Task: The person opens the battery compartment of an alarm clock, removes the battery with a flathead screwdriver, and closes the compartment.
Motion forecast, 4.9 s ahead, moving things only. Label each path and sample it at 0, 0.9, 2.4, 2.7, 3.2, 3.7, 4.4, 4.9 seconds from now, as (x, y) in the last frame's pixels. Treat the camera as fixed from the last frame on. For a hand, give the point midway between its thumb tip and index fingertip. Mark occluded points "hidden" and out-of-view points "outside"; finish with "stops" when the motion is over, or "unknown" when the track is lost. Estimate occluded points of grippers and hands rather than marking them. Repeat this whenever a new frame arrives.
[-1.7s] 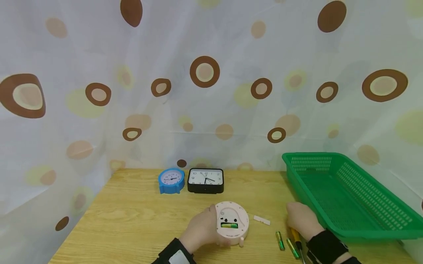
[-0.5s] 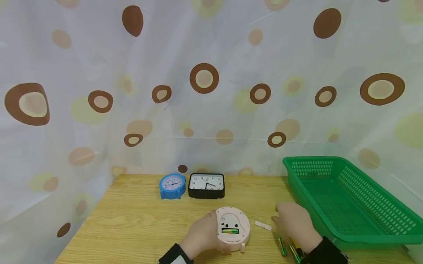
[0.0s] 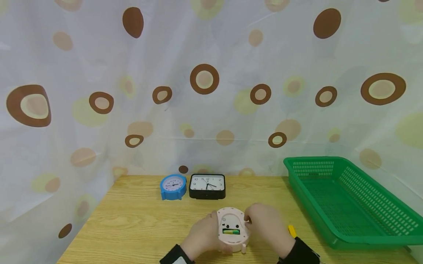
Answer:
green and gold AA battery: (231, 232) (230, 232) (228, 227) (226, 228) (229, 222) (238, 217) (259, 208) (271, 220)
right hand: (250, 219) (246, 228) (233, 223) (228, 224) (231, 219) (239, 214) (256, 204) (269, 213)

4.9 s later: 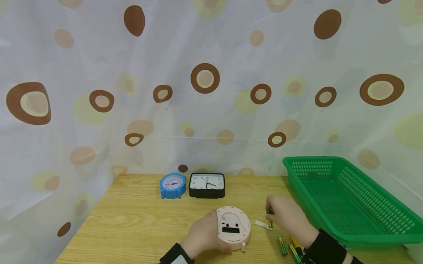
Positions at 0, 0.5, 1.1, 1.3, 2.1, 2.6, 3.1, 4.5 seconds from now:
green and gold AA battery: (270, 219) (271, 236) (273, 242) (274, 244) (276, 246) (277, 246) (279, 240) (279, 240)
right hand: (269, 212) (270, 226) (272, 231) (275, 234) (275, 234) (274, 233) (269, 216) (265, 218)

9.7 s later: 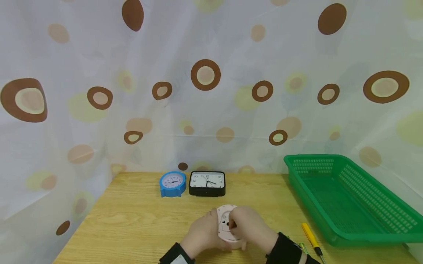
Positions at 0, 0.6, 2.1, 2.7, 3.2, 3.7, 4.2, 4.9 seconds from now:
pink round alarm clock: (230, 227) (230, 225) (231, 226) (233, 225) (233, 225) (232, 225) (232, 223) (238, 222)
left hand: (229, 225) (229, 225) (228, 226) (229, 227) (230, 227) (230, 227) (228, 222) (243, 219)
right hand: (238, 227) (238, 226) (238, 219) (245, 217) (244, 222) (243, 222) (244, 220) (243, 218)

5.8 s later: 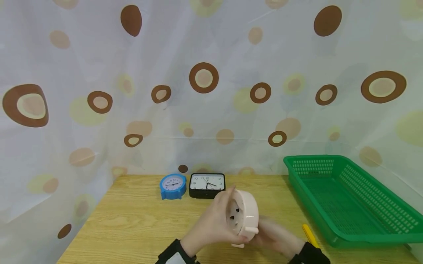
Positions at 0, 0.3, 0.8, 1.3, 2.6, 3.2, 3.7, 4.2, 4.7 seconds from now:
pink round alarm clock: (243, 216) (246, 215) (241, 208) (243, 209) (248, 213) (247, 206) (246, 196) (246, 189) (246, 188)
left hand: (246, 207) (248, 206) (243, 201) (241, 205) (242, 212) (240, 204) (239, 193) (239, 188) (239, 187)

